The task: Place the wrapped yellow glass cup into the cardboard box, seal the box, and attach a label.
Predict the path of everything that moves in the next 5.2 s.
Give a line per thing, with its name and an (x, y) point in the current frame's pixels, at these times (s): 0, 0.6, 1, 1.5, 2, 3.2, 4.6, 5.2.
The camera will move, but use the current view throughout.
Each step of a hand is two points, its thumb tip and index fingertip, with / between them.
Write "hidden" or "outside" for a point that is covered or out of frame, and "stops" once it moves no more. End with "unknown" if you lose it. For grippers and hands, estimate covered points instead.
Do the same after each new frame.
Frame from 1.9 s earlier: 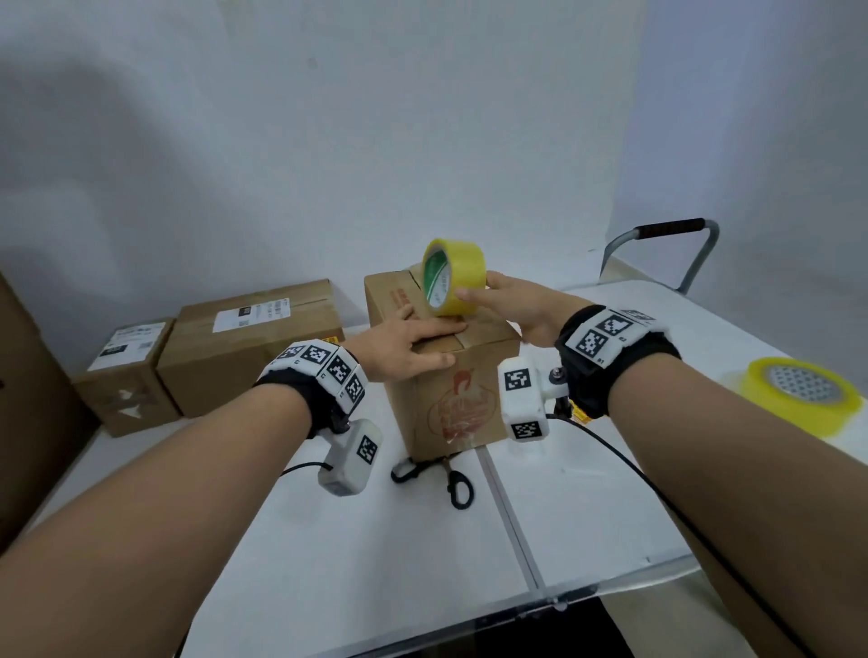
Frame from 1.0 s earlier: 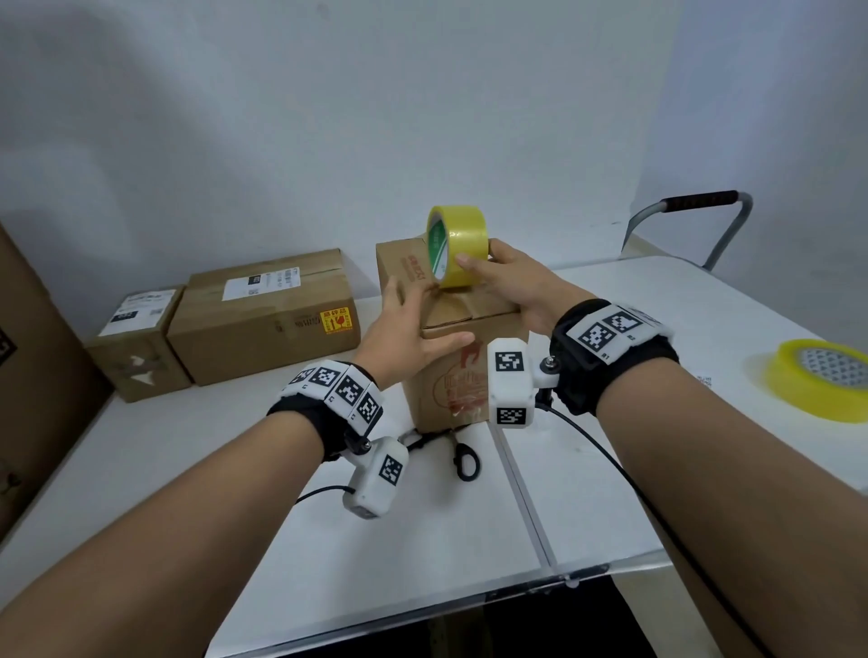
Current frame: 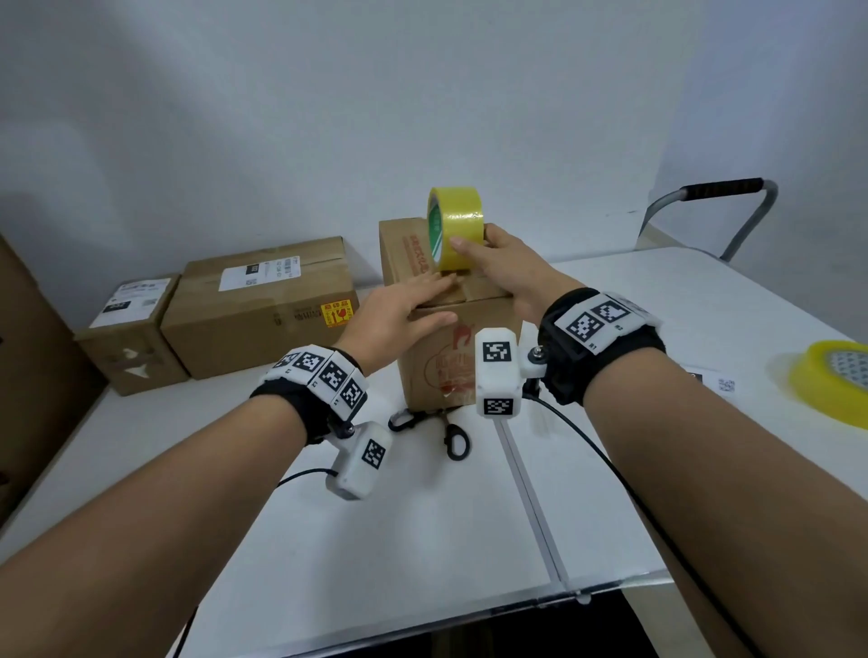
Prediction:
cardboard box with red print: (448, 323) (449, 323) (450, 327) (448, 307) (452, 306) (451, 307) (458, 302) (453, 296)
yellow tape roll with green core: (456, 228) (449, 231) (480, 267) (501, 381) (487, 402) (513, 414) (549, 361) (544, 367)
left hand: (452, 316)/(453, 274) (453, 309)/(463, 287) (455, 307)/(459, 295) (458, 307)/(469, 298) (456, 311)/(464, 288) (444, 308)/(442, 288) (473, 262)/(464, 254) (499, 291)/(503, 262)
right hand: (449, 237)/(452, 236) (453, 225)/(449, 238) (470, 184)/(478, 226) (477, 285)/(477, 300) (476, 316)/(493, 346) (493, 313)/(505, 350) (506, 315)/(519, 316) (502, 310)/(539, 322)

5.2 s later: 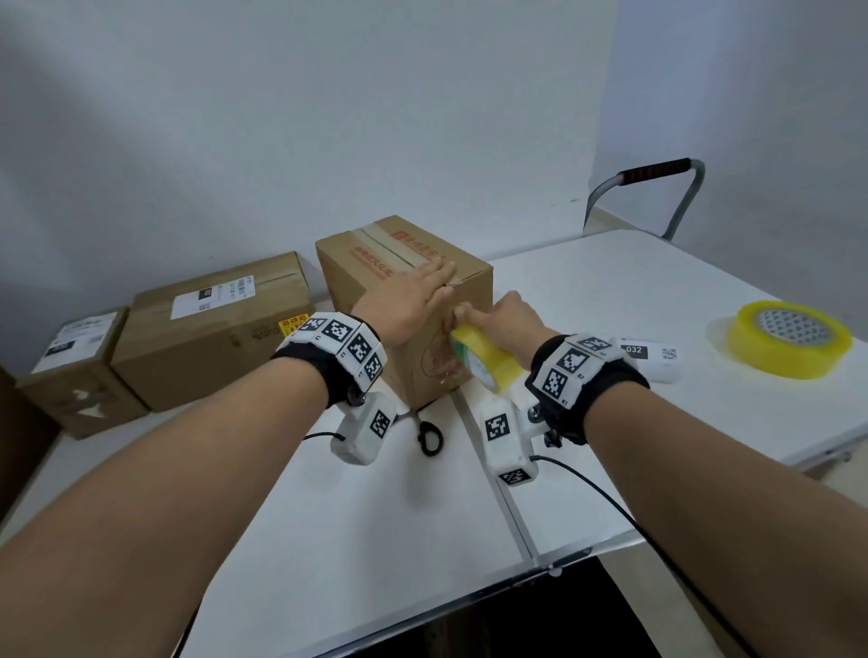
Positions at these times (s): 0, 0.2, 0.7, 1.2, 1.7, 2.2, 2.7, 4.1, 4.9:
cardboard box with red print: (407, 298) (400, 292) (399, 294) (400, 299) (397, 301) (397, 301) (397, 301) (390, 288) (396, 290)
yellow tape roll with green core: (484, 357) (455, 360) (468, 381) (460, 379) (434, 425) (434, 425) (434, 425) (421, 381) (430, 405)
black-handled scissors: (423, 430) (423, 430) (423, 430) (423, 430) (403, 417) (383, 461) (388, 437) (401, 271) (412, 268)
left hand: (447, 289)/(449, 261) (431, 283)/(434, 261) (440, 286)/(439, 255) (432, 284)/(431, 252) (375, 425)/(379, 412) (365, 445)/(364, 456) (323, 426)/(333, 434) (429, 349)/(427, 350) (433, 364)/(432, 368)
right hand: (453, 307)/(492, 315) (449, 319)/(453, 343) (449, 339)/(467, 357) (455, 321)/(474, 317) (412, 370)/(407, 378) (391, 457)/(425, 452) (400, 448)/(404, 429) (426, 299)/(420, 264) (427, 291)/(417, 261)

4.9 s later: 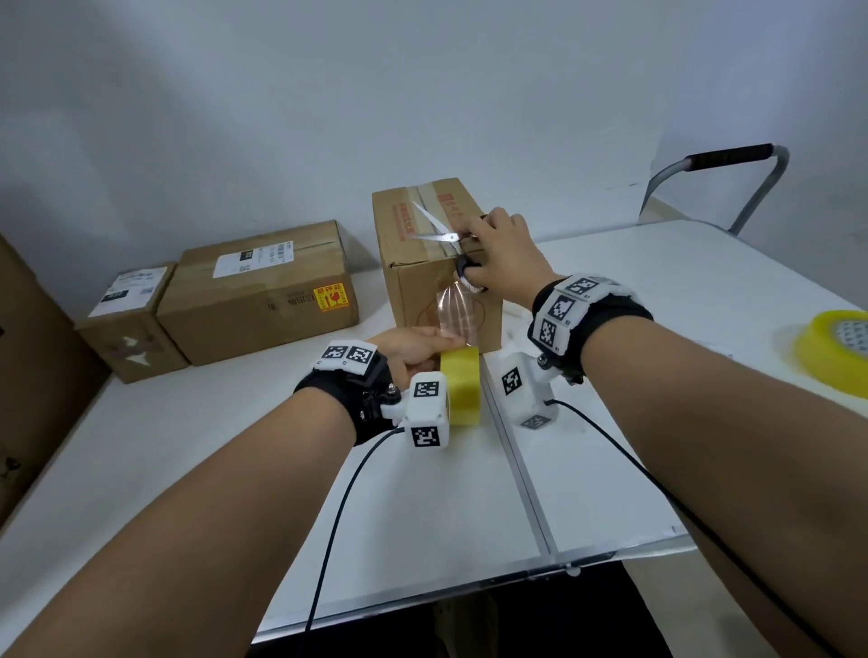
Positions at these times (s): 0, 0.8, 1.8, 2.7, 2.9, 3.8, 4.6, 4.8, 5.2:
yellow tape roll with green core: (460, 385) (462, 384) (364, 388) (321, 392) stops
black-handled scissors: (453, 241) (509, 307) (495, 334) (501, 396) stops
left hand: (466, 345)/(464, 348) (464, 345)/(465, 347) (387, 359)/(385, 364) (421, 242)/(432, 235) (426, 254)/(435, 237) (468, 258)/(488, 237) (502, 280)/(488, 216) (503, 280)/(487, 218) (513, 267)/(483, 208)
right hand: (466, 268)/(458, 236) (498, 325)/(507, 329) (511, 370)/(494, 344) (506, 341)/(495, 346) (461, 283)/(441, 275) (505, 299)/(508, 282) (513, 224)/(523, 203) (521, 222)/(510, 217) (574, 226)/(579, 210)

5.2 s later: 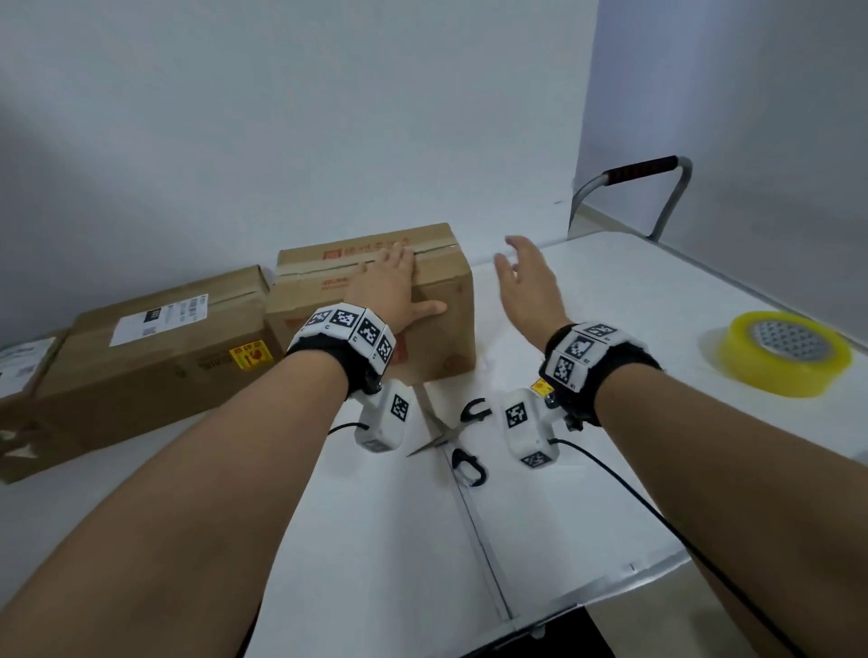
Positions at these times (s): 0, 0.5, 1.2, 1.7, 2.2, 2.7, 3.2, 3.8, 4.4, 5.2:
yellow and red fragile sticker: hidden (549, 386) (554, 383) (536, 354) (429, 390) (391, 424) (392, 434) (394, 424) (380, 412) (409, 405)
left hand: (445, 304)/(408, 244) (457, 290)/(472, 265) (461, 359)/(483, 358) (493, 365)/(499, 353) (412, 391)/(408, 392) (371, 411)/(374, 415) (369, 420)/(374, 423) (365, 417)/(371, 424) (375, 411)/(381, 416) (300, 439)/(294, 454)
right hand: (500, 257)/(504, 240) (553, 375)/(549, 355) (556, 382)/(561, 361) (526, 355)/(529, 335) (435, 375)/(436, 376) (396, 407)/(386, 407) (392, 414)/(384, 415) (391, 403)/(386, 394) (376, 406)/(381, 417) (435, 402)/(434, 406)

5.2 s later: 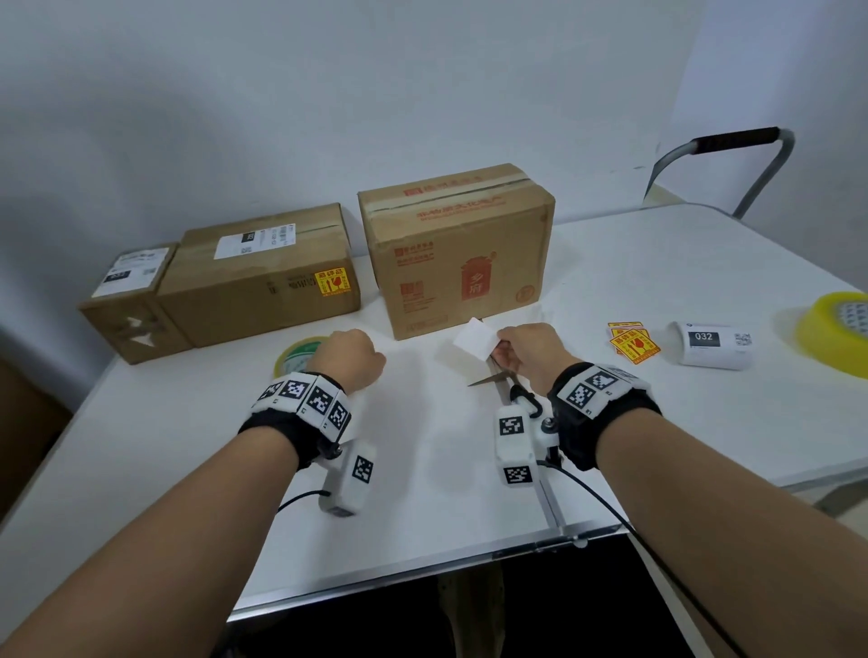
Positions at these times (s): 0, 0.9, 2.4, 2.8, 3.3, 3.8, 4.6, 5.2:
cardboard box with red print: (458, 248) (458, 248) (458, 241) (452, 240) (446, 237) stops
yellow and red fragile sticker: (476, 339) (499, 304) (531, 242) (511, 257) (513, 244) (522, 241) stops
left hand: (375, 356)/(367, 369) (486, 319)/(482, 314) (489, 242)/(467, 184) (463, 235)/(461, 190) (502, 224)/(502, 221) (513, 224)/(502, 228) (511, 218)/(499, 221) (510, 217)/(497, 223)
right hand: (500, 340)/(499, 342) (514, 307)/(514, 311) (549, 226)/(551, 228) (525, 241)/(528, 241) (527, 232)/(527, 230) (536, 225)/(536, 226) (531, 221)/(534, 223) (529, 221)/(523, 193)

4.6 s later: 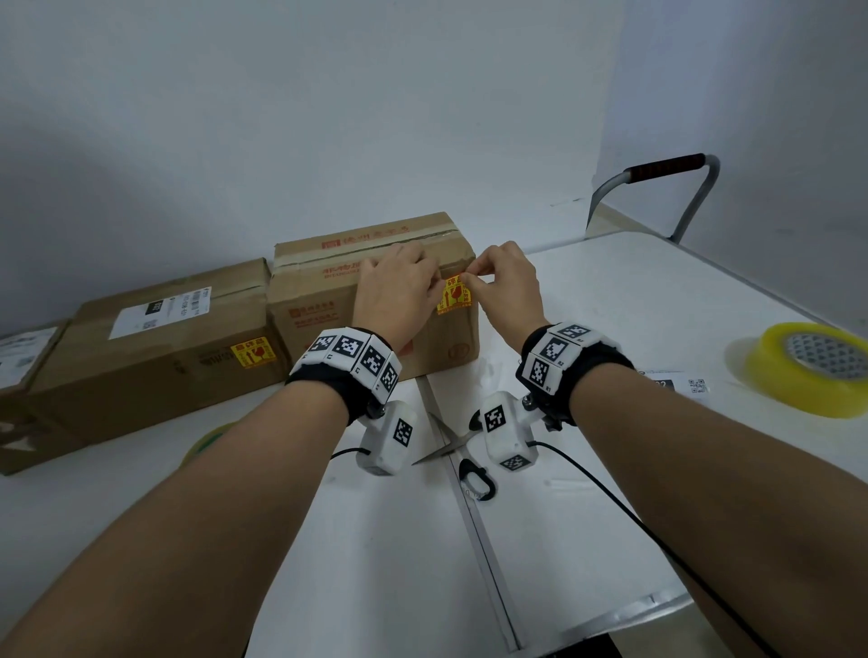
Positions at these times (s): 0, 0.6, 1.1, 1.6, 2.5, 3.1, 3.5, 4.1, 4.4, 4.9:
left hand: (442, 275)/(430, 277) (441, 273)/(429, 279) (445, 276)/(432, 280) (443, 272)/(432, 276) (445, 281)/(422, 272) (454, 308)/(441, 263) (444, 317)/(443, 256) (439, 272)/(445, 244) (437, 264)/(445, 247) (464, 303)/(481, 298)
right hand: (465, 274)/(469, 276) (464, 274)/(453, 245) (466, 274)/(456, 257) (457, 282)/(458, 259) (454, 274)/(471, 254) (460, 308)/(478, 289) (457, 313)/(477, 290) (462, 294)/(478, 289) (466, 272)/(477, 282) (582, 329)/(567, 320)

